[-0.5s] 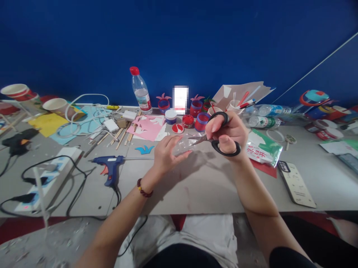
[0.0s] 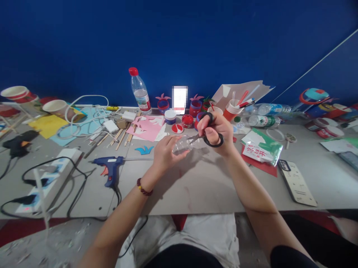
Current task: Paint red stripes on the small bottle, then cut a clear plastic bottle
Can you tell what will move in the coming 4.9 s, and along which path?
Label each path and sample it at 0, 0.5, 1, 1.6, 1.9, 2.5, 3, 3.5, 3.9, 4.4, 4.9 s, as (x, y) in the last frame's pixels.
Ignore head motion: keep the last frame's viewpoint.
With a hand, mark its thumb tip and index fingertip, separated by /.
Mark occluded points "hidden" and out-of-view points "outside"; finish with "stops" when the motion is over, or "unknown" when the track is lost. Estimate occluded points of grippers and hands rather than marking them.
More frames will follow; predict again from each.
black-handled scissors: (201, 135) (194, 132) (195, 132) (196, 132) (195, 131) (195, 131) (196, 132) (198, 133) (198, 134) (200, 132) (208, 126)
small clear plastic bottle: (183, 144) (184, 146) (185, 147) (185, 147) (185, 146) (185, 146) (187, 146) (190, 149) (191, 149) (191, 149) (187, 143)
left hand: (188, 150)/(182, 139) (184, 151)/(179, 141) (184, 153)/(179, 143) (184, 153)/(179, 144) (184, 152)/(178, 143) (184, 152)/(179, 143) (185, 153)/(180, 144) (186, 153)/(185, 146) (187, 154)/(187, 147) (187, 153)/(187, 145) (188, 152)/(185, 141)
right hand: (203, 128)/(201, 130) (193, 122)/(194, 127) (192, 124)/(194, 126) (194, 122)/(196, 130) (195, 121)/(196, 128) (192, 124)/(194, 128) (193, 120)/(197, 129) (193, 119)/(197, 132) (192, 119)/(198, 132) (198, 114)/(202, 126) unknown

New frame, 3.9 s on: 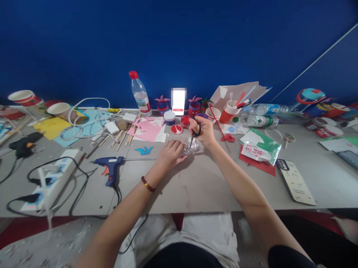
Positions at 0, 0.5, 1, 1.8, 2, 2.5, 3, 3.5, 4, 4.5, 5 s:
black-handled scissors: (193, 132) (195, 131) (202, 125) (216, 113) (206, 122) (199, 127) (197, 128) (193, 130) (172, 136) (168, 132) (169, 133)
small clear plastic bottle: (189, 148) (188, 148) (184, 142) (172, 133) (172, 130) (171, 140) (174, 146) (171, 143) (156, 145) (159, 141) (162, 140)
left hand: (184, 153)/(185, 146) (185, 152)/(184, 144) (185, 151)/(182, 140) (173, 138)/(165, 130) (170, 134)/(169, 129) (170, 137)/(171, 132) (174, 138)/(176, 137) (160, 138)/(179, 139) (141, 132)/(168, 134) (145, 131)/(165, 127) (156, 133)/(164, 128)

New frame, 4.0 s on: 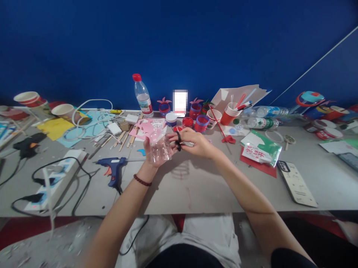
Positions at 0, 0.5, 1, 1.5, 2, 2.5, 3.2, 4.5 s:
black-handled scissors: (176, 137) (172, 133) (173, 134) (177, 139) (189, 123) (200, 130) (199, 143) (198, 144)
small clear plastic bottle: (160, 146) (164, 142) (167, 141) (171, 142) (171, 140) (172, 138) (172, 136) (170, 133)
left hand: (147, 133)/(172, 135) (150, 132)/(169, 129) (161, 134)/(168, 129) (166, 134)/(174, 133) (165, 132)/(171, 133) (176, 139)/(172, 130) (177, 140)/(168, 134) (179, 141)/(167, 130)
right hand: (179, 144)/(169, 144) (177, 138)/(173, 132) (176, 133)/(177, 139) (176, 146)/(178, 143) (188, 131)/(188, 127) (199, 140)/(196, 137) (201, 154)/(210, 149) (198, 152)/(208, 149)

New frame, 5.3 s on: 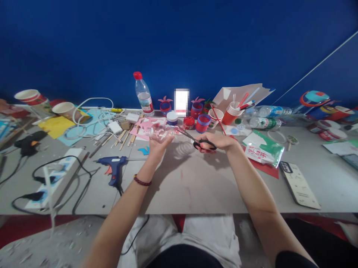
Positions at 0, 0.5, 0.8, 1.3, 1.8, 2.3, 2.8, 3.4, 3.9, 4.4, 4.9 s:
black-handled scissors: (194, 140) (189, 143) (189, 143) (188, 144) (188, 144) (184, 143) (186, 142) (178, 142) stops
small clear plastic bottle: (163, 134) (161, 132) (160, 132) (159, 132) (158, 132) (154, 131) (163, 135) (157, 133) stops
left hand: (173, 136)/(160, 124) (172, 136)/(159, 123) (173, 136)/(159, 123) (170, 135)/(155, 122) (171, 136)/(155, 121) (169, 134)/(151, 124) (176, 138)/(161, 128) (170, 136)/(154, 126) stops
right hand: (196, 148)/(200, 149) (195, 147)/(196, 155) (195, 144)/(196, 155) (193, 144)/(195, 156) (194, 144)/(195, 155) (191, 143)/(190, 156) (190, 138)/(191, 154) (177, 143)/(181, 155) (173, 145)/(181, 156) (171, 146)/(182, 156) (169, 148)/(183, 157)

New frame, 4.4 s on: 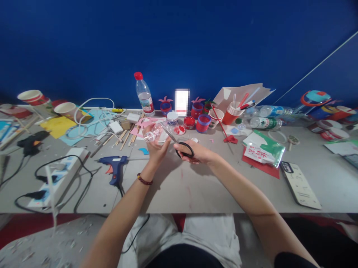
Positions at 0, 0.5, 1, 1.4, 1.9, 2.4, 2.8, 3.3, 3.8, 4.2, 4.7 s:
black-handled scissors: (176, 142) (175, 142) (175, 143) (176, 143) (177, 141) (180, 141) (190, 138) (196, 144) (200, 146) (203, 147) (203, 148)
small clear plastic bottle: (157, 132) (156, 131) (157, 130) (157, 130) (158, 131) (159, 131) (155, 126) (168, 138) (170, 140) (172, 140) (172, 144)
left hand: (171, 137)/(155, 124) (169, 136)/(153, 125) (170, 135)/(154, 121) (172, 135)/(154, 120) (171, 135)/(156, 122) (169, 135)/(153, 123) (159, 129)/(151, 122) (164, 136)/(169, 125) (168, 138)/(174, 131) (170, 139)/(175, 133) (174, 142)/(176, 135)
right hand: (171, 145)/(182, 156) (169, 147)/(183, 156) (168, 148)/(182, 156) (170, 149)/(184, 158) (173, 142)/(181, 155) (173, 140)/(184, 152) (184, 148)/(199, 149) (193, 155)/(209, 149) (197, 157)/(215, 148) (199, 159)/(218, 148) (201, 160)/(219, 151)

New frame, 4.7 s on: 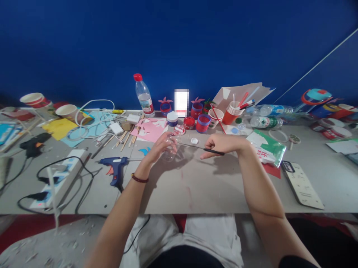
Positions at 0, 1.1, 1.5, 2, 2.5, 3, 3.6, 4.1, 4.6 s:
black-handled scissors: (202, 148) (181, 144) (178, 145) (181, 147) (182, 146) (186, 148) (189, 146) (185, 144) (177, 144)
small clear plastic bottle: (171, 144) (160, 134) (156, 134) (160, 133) (161, 133) (163, 133) (164, 134) (161, 135) (155, 134)
left hand: (173, 143)/(175, 136) (159, 135)/(156, 128) (153, 133)/(152, 127) (158, 136)/(157, 128) (159, 135)/(157, 127) (162, 137)/(159, 127) (165, 137)/(160, 128) (164, 137)/(156, 129) (151, 133)/(150, 134)
right hand: (200, 160)/(218, 151) (177, 151)/(195, 151) (172, 152)/(191, 152) (179, 154)/(197, 156) (180, 152)/(197, 157) (184, 154)/(199, 159) (187, 153)/(205, 155) (181, 150)/(198, 153) (174, 149)/(184, 153)

